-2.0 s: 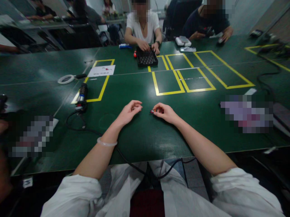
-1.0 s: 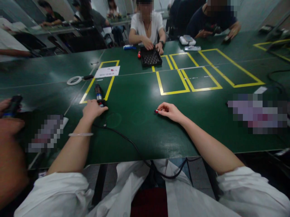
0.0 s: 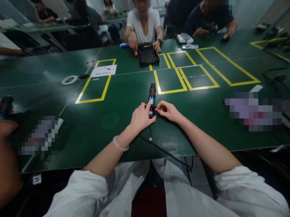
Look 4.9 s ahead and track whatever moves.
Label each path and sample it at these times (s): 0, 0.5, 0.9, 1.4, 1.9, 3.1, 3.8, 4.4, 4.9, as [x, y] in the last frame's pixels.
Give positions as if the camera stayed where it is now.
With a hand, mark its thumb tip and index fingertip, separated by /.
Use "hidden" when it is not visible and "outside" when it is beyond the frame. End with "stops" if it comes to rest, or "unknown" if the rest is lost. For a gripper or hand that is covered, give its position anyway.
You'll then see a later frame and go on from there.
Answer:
black and blue corded electric screwdriver: [152, 100] [152, 100] [153, 100] [153, 98] [140, 99] [81, 95] [81, 98] stops
left hand: [154, 116]/[151, 102] [155, 116]/[151, 102] [154, 116]/[151, 101] [157, 111]/[151, 100] [140, 112]/[136, 100] [87, 107]/[79, 104] [127, 107]/[126, 100] [154, 118]/[156, 109] [150, 110]/[153, 110]
right hand: [158, 112]/[158, 110] [157, 112]/[156, 111] [159, 110]/[157, 109] [159, 109]/[158, 109] [159, 111]/[157, 109] [157, 112]/[156, 113] [157, 112]/[156, 113] [152, 121]/[150, 118] [153, 117]/[152, 114]

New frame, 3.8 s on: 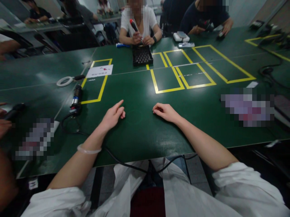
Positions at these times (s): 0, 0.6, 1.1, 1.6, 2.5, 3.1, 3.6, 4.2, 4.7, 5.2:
black and blue corded electric screwdriver: [76, 99] [76, 99] [76, 99] [76, 99] [76, 99] [76, 99] [77, 97] [80, 98] [127, 98] [148, 100]
left hand: [124, 108]/[123, 100] [152, 117]/[153, 109] [147, 109]/[151, 109] [151, 115]/[149, 115] [151, 115]/[149, 116] [116, 107]/[115, 103] [90, 107]/[80, 101] [88, 108]/[80, 104] [133, 112]/[128, 100] [151, 115]/[149, 100]
right hand: [155, 111]/[154, 112] [149, 121]/[148, 118] [151, 116]/[150, 113] [151, 116]/[150, 113] [150, 116]/[150, 113] [153, 113]/[153, 110] [153, 114]/[153, 111] [152, 114]/[153, 111] [152, 113]/[153, 111] [154, 112]/[154, 109]

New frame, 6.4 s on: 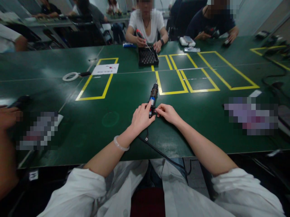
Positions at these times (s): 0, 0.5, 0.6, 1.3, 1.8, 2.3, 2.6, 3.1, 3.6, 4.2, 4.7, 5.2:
black and blue corded electric screwdriver: [153, 101] [153, 101] [153, 101] [154, 100] [154, 100] [141, 97] [112, 94] [91, 91] stops
left hand: [154, 116]/[152, 102] [154, 116]/[152, 102] [154, 116]/[153, 102] [155, 114]/[152, 101] [155, 112]/[152, 102] [140, 109]/[137, 98] [114, 104]/[109, 95] [95, 99]/[88, 96] [127, 92]/[128, 93] [154, 107]/[155, 108] [156, 112]/[155, 111] [156, 111]/[154, 111]
right hand: [155, 109]/[157, 112] [155, 109]/[157, 110] [155, 108]/[157, 110] [155, 109]/[153, 105] [152, 110]/[151, 102] [157, 106]/[155, 109] [156, 109]/[155, 111] [156, 110]/[154, 112] [155, 111]/[154, 112] [153, 115]/[155, 112] [154, 114]/[156, 111] [156, 110]/[156, 108]

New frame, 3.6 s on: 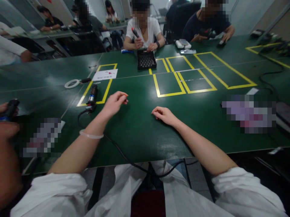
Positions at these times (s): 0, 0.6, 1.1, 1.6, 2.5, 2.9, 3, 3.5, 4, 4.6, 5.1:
left hand: [125, 97]/[127, 97] [152, 109]/[153, 110] [154, 114]/[153, 114] [154, 114]/[152, 113] [154, 115]/[152, 113] [154, 115]/[152, 112] [154, 115]/[152, 112] [154, 117]/[152, 112] [154, 117]/[152, 113] [154, 116]/[152, 112] [154, 114]/[151, 112]

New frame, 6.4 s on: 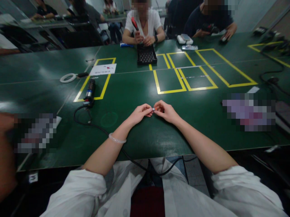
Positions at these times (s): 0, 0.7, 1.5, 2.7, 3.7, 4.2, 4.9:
black and blue corded electric screwdriver: [90, 93] [90, 93] [90, 92] [155, 100] stops
left hand: [154, 110]/[152, 111] [145, 102]/[146, 103] [100, 98]/[87, 101] [154, 116]/[150, 103] [155, 116]/[150, 103] [157, 115]/[150, 103] [153, 112]/[149, 101]
right hand: [154, 112]/[155, 109] [154, 111]/[155, 109] [154, 110]/[155, 108] [156, 112]/[157, 110] [154, 109]/[158, 113] stops

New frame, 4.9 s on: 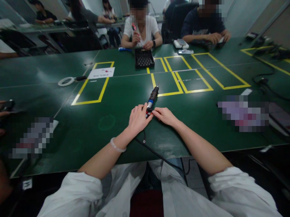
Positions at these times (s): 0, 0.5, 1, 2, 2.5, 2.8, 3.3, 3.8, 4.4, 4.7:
black and blue corded electric screwdriver: [151, 102] [115, 98] [86, 96] stops
left hand: [151, 114]/[147, 104] [118, 108]/[110, 100] [91, 105]/[82, 101] [154, 109]/[155, 106] [152, 111]/[151, 113] [153, 113]/[151, 111] stops
right hand: [152, 112]/[156, 117] [153, 113]/[155, 117] [153, 113]/[154, 117] [152, 111]/[152, 111] stops

